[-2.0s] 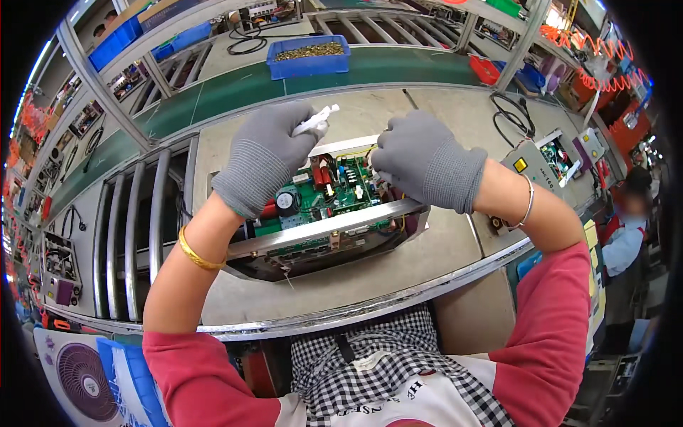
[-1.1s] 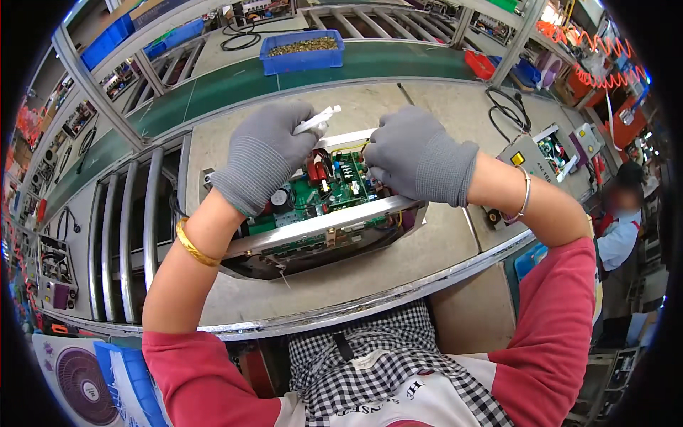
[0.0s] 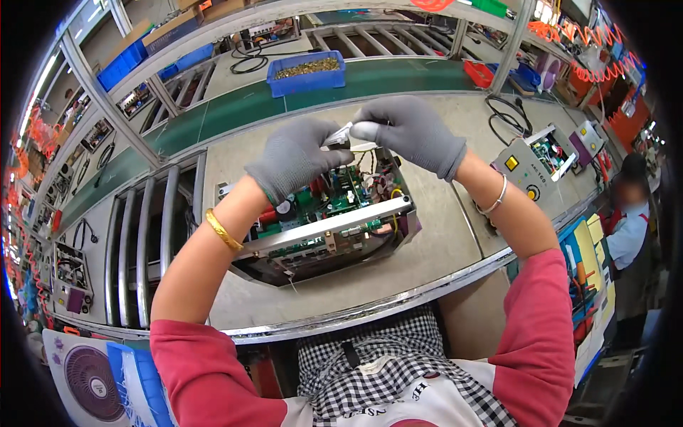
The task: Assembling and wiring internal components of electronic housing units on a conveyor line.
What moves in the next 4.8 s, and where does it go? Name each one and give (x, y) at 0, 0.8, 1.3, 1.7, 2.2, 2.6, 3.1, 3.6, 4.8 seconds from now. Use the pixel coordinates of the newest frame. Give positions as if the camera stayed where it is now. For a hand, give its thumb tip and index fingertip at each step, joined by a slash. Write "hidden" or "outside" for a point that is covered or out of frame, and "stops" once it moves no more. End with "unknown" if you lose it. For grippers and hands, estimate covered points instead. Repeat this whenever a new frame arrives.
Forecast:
white cable tie: hidden (344, 112) (342, 120) (335, 114) (336, 121) (341, 140) (339, 140) (346, 143) (343, 146)
left hand: (348, 161)/(340, 147) (345, 154)/(343, 152) (344, 154)/(337, 154) (342, 152)/(340, 152) (344, 157)/(336, 156) (343, 152)/(346, 146) stops
right hand: (360, 134)/(363, 128) (346, 95)/(348, 106) (341, 95)/(345, 98) (358, 159)/(356, 145) (350, 163)/(351, 157) (351, 141)/(353, 129) (346, 148)/(348, 126) (351, 133)/(350, 113) (348, 133)/(350, 126)

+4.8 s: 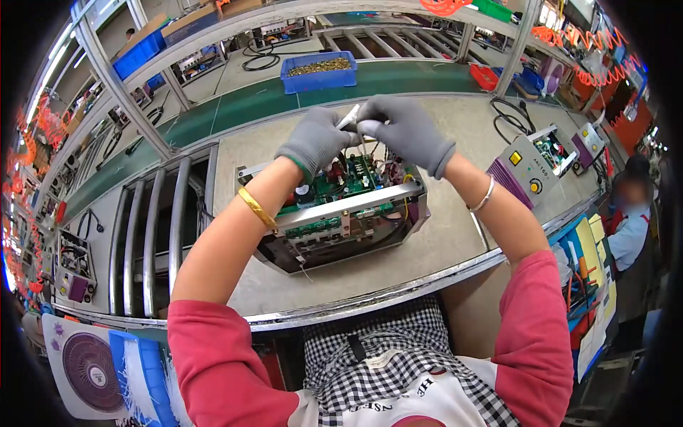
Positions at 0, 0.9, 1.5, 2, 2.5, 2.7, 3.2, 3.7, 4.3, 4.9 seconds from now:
bunch of white cable ties: (347, 118) (343, 115) (373, 104) (364, 153) (381, 162) (389, 162) (382, 156) (381, 153) (386, 150) (376, 133)
white cable tie: hidden hidden (418, 63) (416, 89) (419, 102) (421, 108) (410, 126) (392, 139) (391, 138) (387, 144)
left hand: (363, 138)/(354, 138) (358, 142)/(356, 137) (381, 122)/(378, 119) (382, 171)/(375, 164) (380, 170)/(372, 160) (382, 167)/(373, 162) (378, 162)/(372, 154) (379, 164)/(372, 159) (386, 166)/(378, 165) (381, 156)/(369, 158)
right hand: (366, 122)/(366, 117) (355, 117)/(359, 118) (458, 63)/(441, 64) (467, 79)/(454, 76) (457, 91)/(449, 88) (457, 95)/(451, 94) (425, 108)/(424, 111) (394, 123)/(395, 130) (398, 122)/(400, 125) (392, 169)/(394, 165)

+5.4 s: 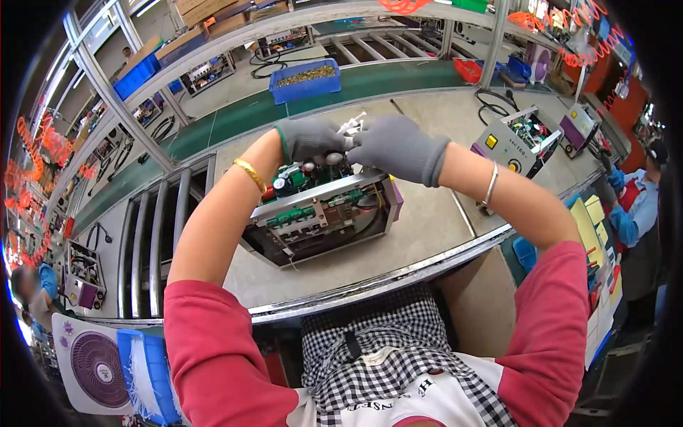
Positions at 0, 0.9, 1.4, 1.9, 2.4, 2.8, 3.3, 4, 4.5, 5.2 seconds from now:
bunch of white cable ties: (349, 126) (341, 128) (348, 139) (347, 137) (403, 173) (455, 212) (515, 264) (566, 314) (572, 324) (522, 344)
left hand: (353, 146)/(342, 156) (353, 141)/(355, 148) (352, 147)/(345, 150) (355, 146)/(348, 155) (346, 149)/(331, 146) (364, 139)/(361, 144) (520, 272)/(505, 286) (580, 317)/(571, 329) (583, 328)/(574, 338) (524, 352)/(524, 355)
right hand: (374, 161)/(368, 161) (364, 151)/(351, 128) (356, 148)/(356, 134) (366, 140)/(364, 135) (350, 138)/(345, 130) (377, 150)/(383, 137) (522, 266)/(531, 260) (588, 321)/(581, 325) (611, 338)/(606, 340) unknown

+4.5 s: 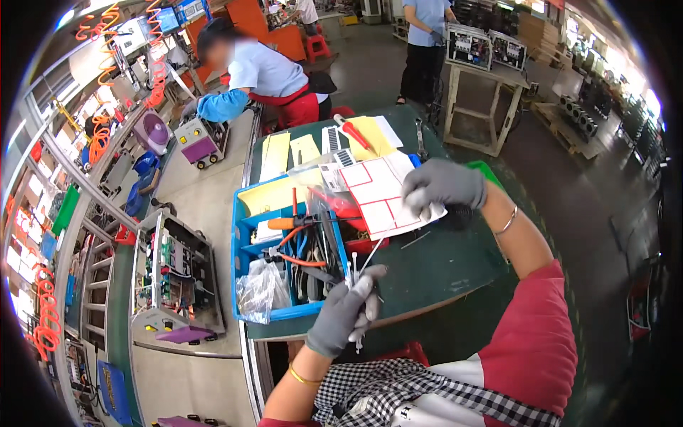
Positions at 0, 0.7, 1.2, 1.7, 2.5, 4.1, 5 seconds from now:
bunch of white cable ties: (354, 294) (374, 323) (373, 323) (372, 325) (374, 323) outside outside
white cable tie: (372, 254) (453, 79) (430, 79) (416, 76) hidden hidden hidden
left hand: (367, 279)/(384, 276) (384, 323)/(392, 316) (384, 323)/(392, 317) (384, 324)/(392, 319) (380, 330)/(389, 323) outside outside
right hand: (415, 199)/(415, 202) (469, 83)/(468, 86) (443, 83)/(444, 87) (430, 77)/(431, 80) unknown

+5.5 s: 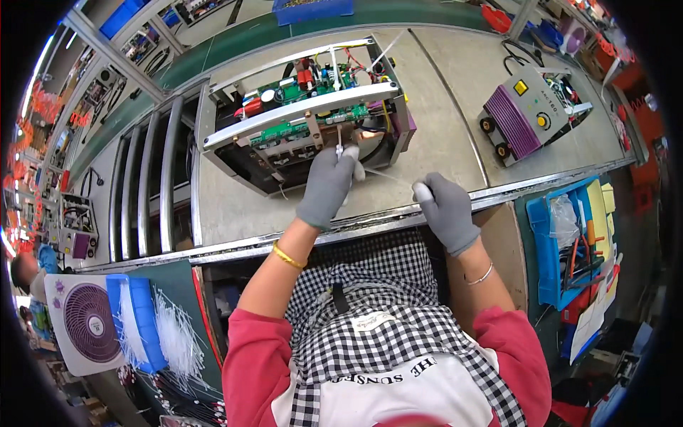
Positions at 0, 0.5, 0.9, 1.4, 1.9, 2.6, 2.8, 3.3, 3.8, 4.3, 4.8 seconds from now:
bunch of white cable ties: (340, 152) (356, 158) (363, 161) (341, 151) (338, 150) (353, 161) (357, 164) (345, 169) (340, 164) (346, 164) (340, 161)
white cable tie: (386, 176) (373, 149) (373, 142) (369, 141) (370, 140) (372, 143) hidden hidden hidden (361, 148) (358, 143)
left hand: (357, 153)/(358, 163) (357, 134)/(366, 149) (350, 123)/(358, 125) (360, 142)/(359, 152) (355, 146)/(354, 165) (362, 132)/(360, 143) (353, 135)/(353, 149) (345, 136)/(353, 145) (340, 139)/(344, 149) (349, 137)/(352, 146) (348, 137)/(350, 146)
right hand: (416, 186)/(423, 189) (384, 149)/(389, 152) (380, 140)/(386, 148) (379, 143)/(386, 147) (379, 149)/(381, 141) (380, 150)/(384, 145) (377, 152)/(381, 147) (367, 150)/(371, 150) (361, 152)/(364, 151) (369, 149)/(372, 145) (369, 150)/(372, 147)

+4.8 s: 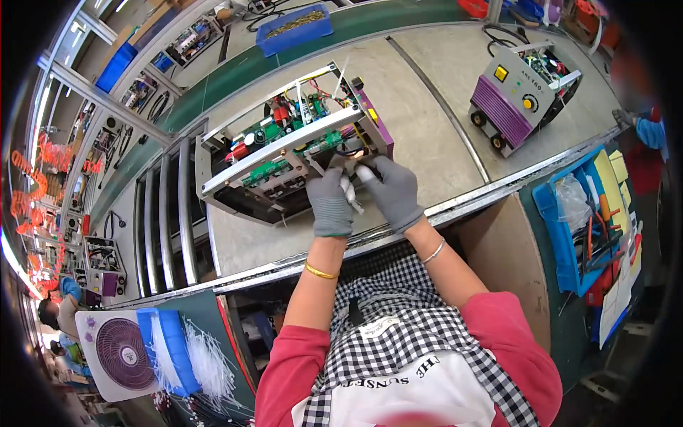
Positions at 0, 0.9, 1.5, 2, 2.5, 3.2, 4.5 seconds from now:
bunch of white cable ties: (337, 184) (323, 181) (323, 179) (332, 164) hidden hidden hidden
left hand: (341, 159)/(344, 168) (333, 164)/(334, 167) (335, 156)/(334, 167) (337, 166)/(330, 171) (340, 161)/(341, 164) (200, 376)/(197, 374) (359, 281)/(363, 268)
right hand: (362, 168)/(366, 164) (353, 173)/(356, 168) (348, 172)/(352, 167) (348, 177)/(349, 172) (356, 164)/(347, 164) (294, 227)/(290, 231) (320, 235)/(307, 239)

